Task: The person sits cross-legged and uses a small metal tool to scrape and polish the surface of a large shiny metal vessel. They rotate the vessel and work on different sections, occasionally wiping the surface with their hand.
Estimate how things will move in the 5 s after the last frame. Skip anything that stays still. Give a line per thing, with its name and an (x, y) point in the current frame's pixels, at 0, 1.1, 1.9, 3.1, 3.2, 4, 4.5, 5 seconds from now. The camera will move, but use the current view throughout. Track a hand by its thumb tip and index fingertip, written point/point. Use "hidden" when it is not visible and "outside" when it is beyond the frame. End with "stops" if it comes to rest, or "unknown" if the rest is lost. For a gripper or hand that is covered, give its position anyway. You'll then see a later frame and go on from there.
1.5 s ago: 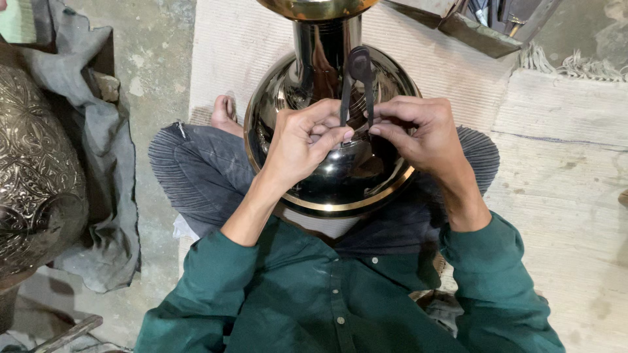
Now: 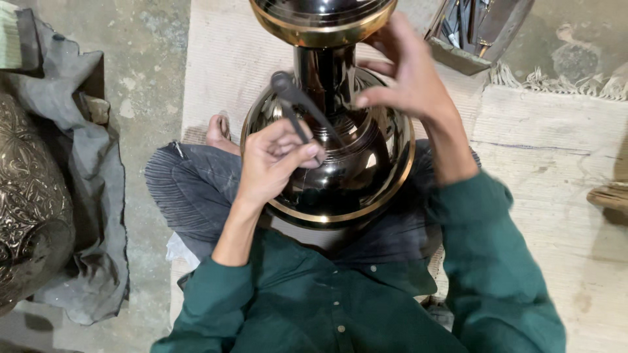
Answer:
dark metal divider compass: (302, 110) (331, 102) (336, 105) (336, 108) (337, 106) (345, 107) stops
left hand: (314, 146)/(314, 136) (326, 140)/(326, 132) (328, 140)/(332, 129) (327, 143)/(331, 125) (327, 144)/(331, 128) (329, 145)/(335, 128) stops
right hand: (356, 101)/(365, 16) (357, 131)/(356, 116) (355, 142)/(354, 130) (352, 140)/(352, 131) (353, 140)/(353, 131) (351, 147)/(353, 135) stops

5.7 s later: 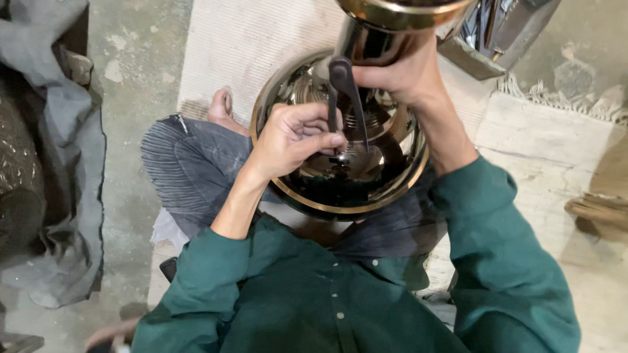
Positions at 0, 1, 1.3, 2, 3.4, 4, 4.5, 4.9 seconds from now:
large shiny dark metal vase with gold rims: (355, 102) (358, 99) (358, 99) (358, 99) (358, 99) (368, 110) (362, 104) (358, 99)
dark metal divider compass: (345, 100) (382, 97) (381, 99) (386, 98) (388, 101) (343, 100) (359, 100) (363, 95)
left hand: (339, 137)/(343, 126) (368, 135)/(373, 121) (370, 135)/(373, 124) (375, 136)/(378, 127) (375, 136)/(380, 122) (344, 138)/(347, 131) (352, 138)/(354, 130) (355, 132)/(354, 128)
right hand: (345, 70)/(360, 22) (396, 138)/(395, 126) (396, 141)/(395, 128) (395, 144)/(397, 127) (393, 140)/(397, 126) (373, 91)/(385, 13) (347, 66)/(376, 38) (399, 110)/(403, 87)

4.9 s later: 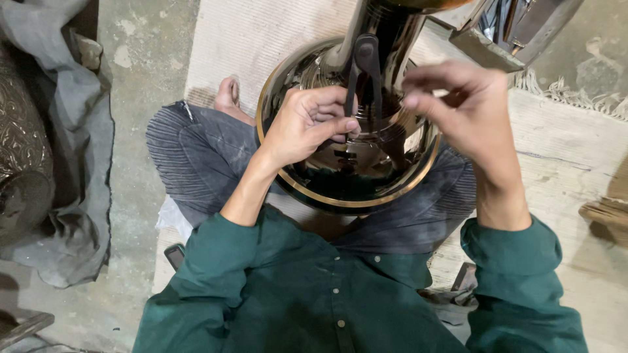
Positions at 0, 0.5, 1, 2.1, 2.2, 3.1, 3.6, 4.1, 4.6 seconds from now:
dark metal divider compass: (364, 80) (363, 80) (361, 78) (379, 92) stops
left hand: (355, 121)/(354, 116) (354, 119)/(354, 113) (354, 121)/(357, 107) (359, 126)/(368, 107) stops
right hand: (402, 97)/(407, 72) (379, 121)/(380, 98) (376, 121)/(378, 100) (382, 131)/(388, 115) (382, 131)/(389, 116) (382, 133)/(386, 115) (383, 132)/(386, 115) (381, 131)/(387, 119) (379, 133)/(394, 123)

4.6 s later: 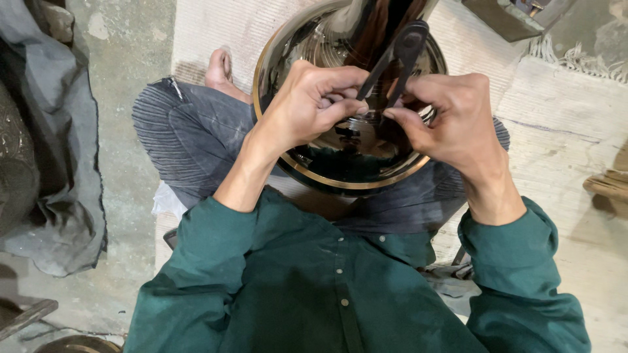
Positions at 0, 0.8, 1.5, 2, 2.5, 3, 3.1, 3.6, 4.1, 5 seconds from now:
large shiny dark metal vase with gold rims: (365, 53) (373, 72) (381, 64) (371, 59) (368, 80) (374, 83) (373, 86) (361, 101) (360, 96) (372, 94)
dark metal divider compass: (394, 65) (536, 127) (480, 175) (474, 175) (462, 174) (463, 176) (465, 177) (473, 184) (473, 183) (468, 186)
left hand: (368, 103)/(380, 78) (406, 64)/outside (445, 31)/outside (357, 73)/(324, 4) (287, 80)/(269, 49) (285, 76)/(276, 45) (285, 76)/(277, 44) (288, 81)/(284, 51) (290, 77)/(286, 51) (285, 76)/(282, 49)
right hand: (388, 110)/(405, 99) (498, 147)/(496, 145) (463, 194)/(463, 192) (462, 198)/(461, 193) (462, 198)/(460, 195) (457, 200)/(457, 198) (457, 202)/(457, 199) (456, 207)/(456, 205) (457, 206)/(456, 202) (456, 209)/(455, 208)

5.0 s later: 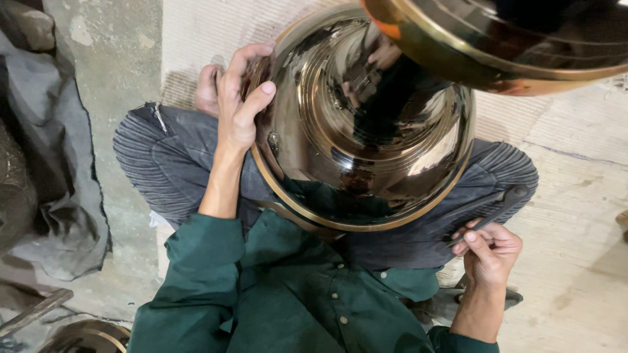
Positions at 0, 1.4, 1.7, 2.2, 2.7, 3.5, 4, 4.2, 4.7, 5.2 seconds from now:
large shiny dark metal vase with gold rims: (383, 100) (362, 96) (366, 98) (383, 98) (420, 113) (433, 111) (426, 106) (426, 111) (435, 120) (424, 113)
dark metal divider compass: (487, 216) (485, 210) (485, 211) (491, 211) (490, 217) (495, 240) stops
left hand: (272, 88)/(270, 48) (351, 179)/(292, 92) (349, 157)/(306, 96) (357, 173)/(311, 100) (381, 172)/(333, 89) (377, 174)/(329, 97) (369, 170)/(324, 89) (369, 169)/(322, 83) (343, 164)/(340, 57) (344, 160)/(338, 55)
right hand: (469, 231)/(469, 229) (473, 224)/(473, 227) (471, 224)/(472, 227) (473, 226)/(474, 223) (465, 236)/(468, 229) (530, 89)/(521, 70) (402, 122)/outside (400, 118)/outside (441, 145)/(482, 31) (535, 195)/(553, 198)

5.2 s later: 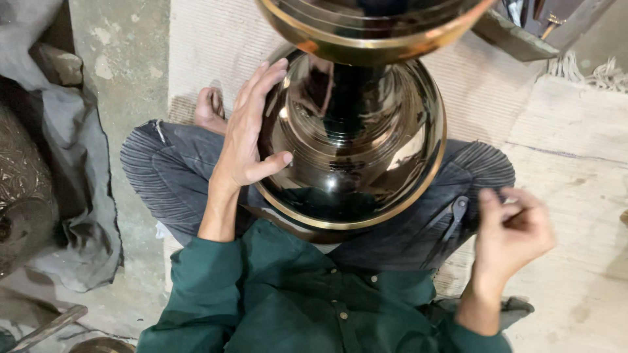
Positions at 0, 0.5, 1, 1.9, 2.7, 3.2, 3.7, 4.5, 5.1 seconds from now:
large shiny dark metal vase with gold rims: (345, 110) (343, 108) (330, 102) (313, 89) stops
dark metal divider compass: (447, 229) (446, 226) (437, 221) (237, 139) (230, 91) (234, 82) (212, 78) (249, 87) (248, 81)
left hand: (292, 157)/(280, 71) (289, 159)/(280, 72) (291, 156)/(274, 71) (286, 172)/(297, 139) (292, 128)/(294, 109) (291, 123)/(295, 104) (267, 116)/(270, 100) (293, 120)/(300, 107) (297, 116)/(303, 93)
right hand: (486, 188)/(503, 189) (445, 211)/(470, 209) (432, 231)/(464, 220) (303, 161)/(318, 125) (300, 128)/(293, 89) (303, 131)/(294, 93) (308, 134)/(298, 103) (309, 142)/(311, 122) (313, 140)/(314, 118)

